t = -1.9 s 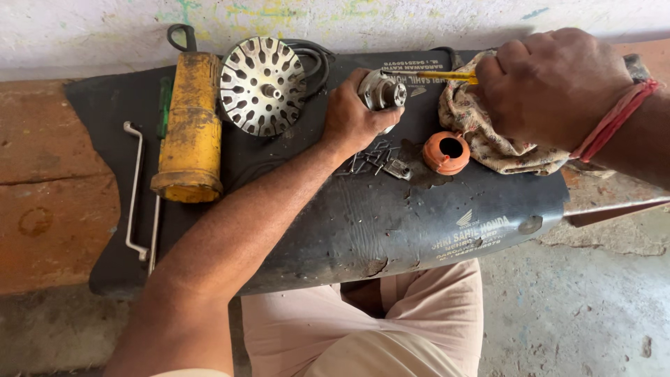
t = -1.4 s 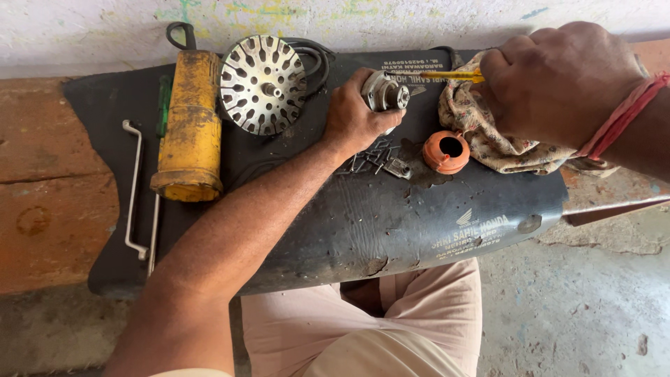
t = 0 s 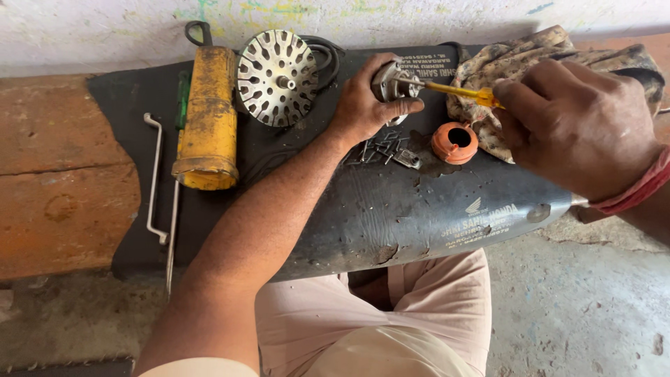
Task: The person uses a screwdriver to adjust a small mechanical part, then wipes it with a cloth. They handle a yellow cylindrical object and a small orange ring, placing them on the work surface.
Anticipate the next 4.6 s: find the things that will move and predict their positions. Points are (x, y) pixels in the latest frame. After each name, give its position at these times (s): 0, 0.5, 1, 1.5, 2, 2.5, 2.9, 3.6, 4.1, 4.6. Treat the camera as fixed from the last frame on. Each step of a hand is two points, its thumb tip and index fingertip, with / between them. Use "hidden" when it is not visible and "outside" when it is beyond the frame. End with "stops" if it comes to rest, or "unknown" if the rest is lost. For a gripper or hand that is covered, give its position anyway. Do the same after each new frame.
metal grinder gear head: (395, 85) (397, 84) (400, 87) (404, 91) (402, 89) (396, 89) (400, 89) (399, 92) (395, 87) (373, 81)
yellow screwdriver: (473, 94) (465, 102) (471, 84) (473, 95) (473, 97) (463, 99) (467, 102) (470, 106) (489, 91) (467, 107)
left hand: (418, 112)/(399, 60) (422, 111)/(402, 62) (423, 114)/(402, 65) (422, 111)/(402, 71) (421, 111)/(402, 73) (419, 110)/(400, 73) (417, 111)/(400, 72) (415, 111)/(399, 73) (415, 115)/(393, 69) (393, 110)/(374, 62)
right hand: (493, 112)/(505, 92) (497, 120)/(495, 103) (510, 94)/(505, 68) (515, 110)/(526, 95) (506, 102)/(532, 98) (513, 112)/(522, 94) (510, 119)/(523, 101) (488, 125)/(524, 112) (494, 108)/(501, 116) (460, 138)/(474, 129)

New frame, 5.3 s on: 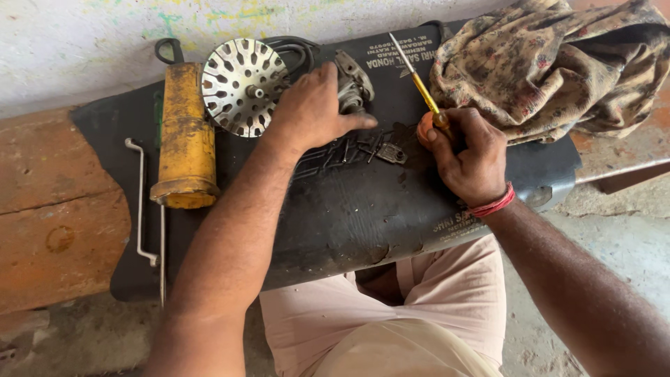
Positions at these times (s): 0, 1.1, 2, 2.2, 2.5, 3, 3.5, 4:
yellow screwdriver: (427, 98) (412, 119) (416, 119) (410, 112) (411, 109) (402, 108) (412, 102) (412, 105)
left hand: (370, 132)/(333, 68) (380, 101)/(349, 43) (381, 97)/(347, 45) (376, 96)/(348, 51) (373, 90)/(344, 51) stops
right hand: (436, 129)/(448, 115) (425, 139)/(423, 121) (429, 141)/(416, 127) (422, 131)/(436, 122) (418, 130)/(448, 126) (417, 123)/(434, 126) (419, 120)/(450, 113) (414, 120)/(450, 114)

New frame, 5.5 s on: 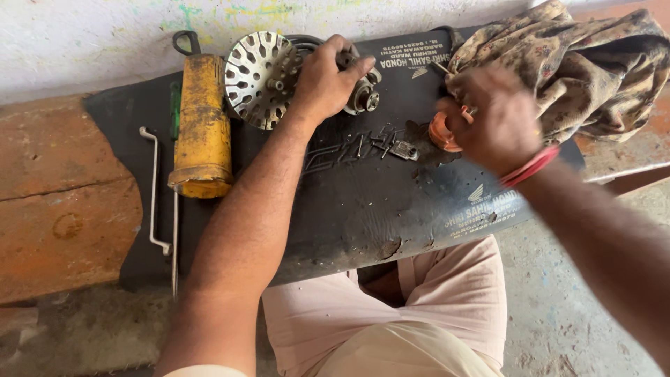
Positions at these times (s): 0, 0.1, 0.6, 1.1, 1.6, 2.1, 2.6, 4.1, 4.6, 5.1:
metal grinder gear head: (360, 86) (363, 82) (362, 67) (367, 82) stops
yellow screwdriver: (466, 109) (509, 117) stops
left hand: (370, 63)/(352, 61) (373, 58)/(355, 57) (376, 58)/(337, 37) (375, 71)/(347, 65) (375, 72)/(345, 68) (374, 72)/(345, 67) (374, 72)/(345, 66) (372, 74)/(344, 66) stops
right hand: (444, 99)/(457, 89) (408, 107)/(417, 94) (384, 80)/(391, 66) (400, 88)/(401, 68) (391, 100)/(394, 70) (415, 55)/(422, 60) (388, 99)/(388, 68) (401, 65)/(412, 55) (403, 79)/(404, 69) (430, 47)/(442, 38)

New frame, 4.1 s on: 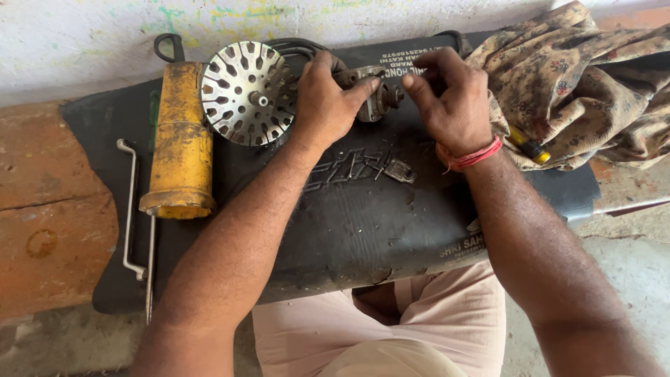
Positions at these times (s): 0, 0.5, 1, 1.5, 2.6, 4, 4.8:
metal grinder gear head: (372, 92) (371, 92) (371, 95) (376, 75) (381, 85) (496, 65) (491, 65)
orange plastic ring: (445, 156) (445, 156) (445, 156) (445, 156) (476, 140) (544, 98) (530, 97)
left hand: (374, 82)/(342, 72) (376, 82)/(343, 71) (374, 86)/(346, 74) (367, 116)/(365, 27) (381, 121)/(376, 45) (470, 87)/(513, 32) (461, 91)/(511, 14)
right hand: (406, 78)/(419, 65) (407, 96)/(410, 83) (441, 59)/(455, 46) (402, 111)/(407, 53) (466, 146)/(482, 117) (575, 94)/(559, 81) (564, 87)/(546, 78)

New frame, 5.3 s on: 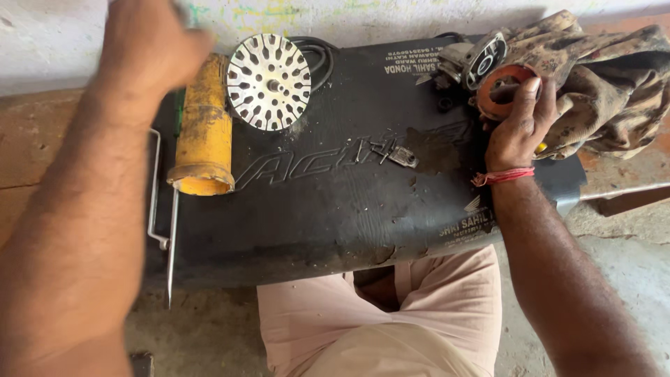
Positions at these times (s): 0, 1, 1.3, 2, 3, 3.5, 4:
orange plastic ring: (506, 92) (488, 98) (489, 98) (467, 111) (472, 105) (476, 80) (426, 44)
yellow cylindrical grinder body: (204, 126) (180, 62) (258, 70) (387, 83) (385, 68) (363, 53) (373, 53)
right hand: (535, 81)/(514, 84) (512, 82)/(497, 84) (512, 81)/(494, 86) (477, 97)/(473, 86) (489, 86)/(486, 80) (511, 56)/(491, 58) (440, 24)/(422, 15)

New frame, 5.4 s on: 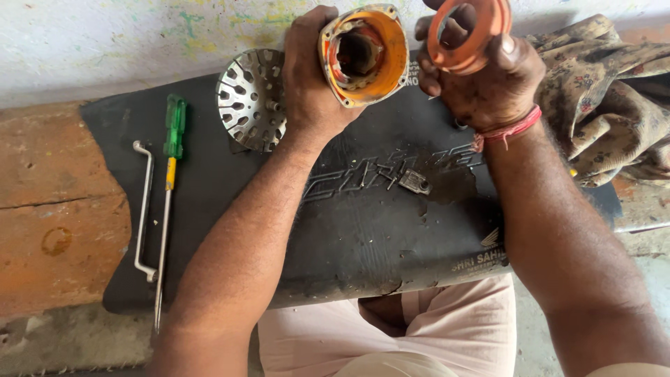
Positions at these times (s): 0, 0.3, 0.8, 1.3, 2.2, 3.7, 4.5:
yellow screwdriver: (573, 172) (573, 172) (573, 172) (573, 172) (573, 172) (573, 172) (551, 150)
orange plastic ring: (468, 34) (464, 33) (465, 34) (458, 35) (462, 30) (387, 54) (389, 118)
yellow cylindrical grinder body: (361, 57) (357, 59) (363, 58) (365, 59) (364, 59) (338, 63) (338, 63)
left hand: (386, 71)/(335, 16) (386, 73)/(337, 21) (385, 74)/(339, 20) (386, 79)/(341, 20) (384, 78)/(339, 19) (374, 49)/(371, 34) (405, 105)/(391, 92)
right hand: (505, 50)/(448, 16) (521, 42)/(457, 16) (550, 16)/(452, 34) (479, 78)/outside (461, 71)/outside (374, 99)/(417, 19) (545, 145)/(552, 129)

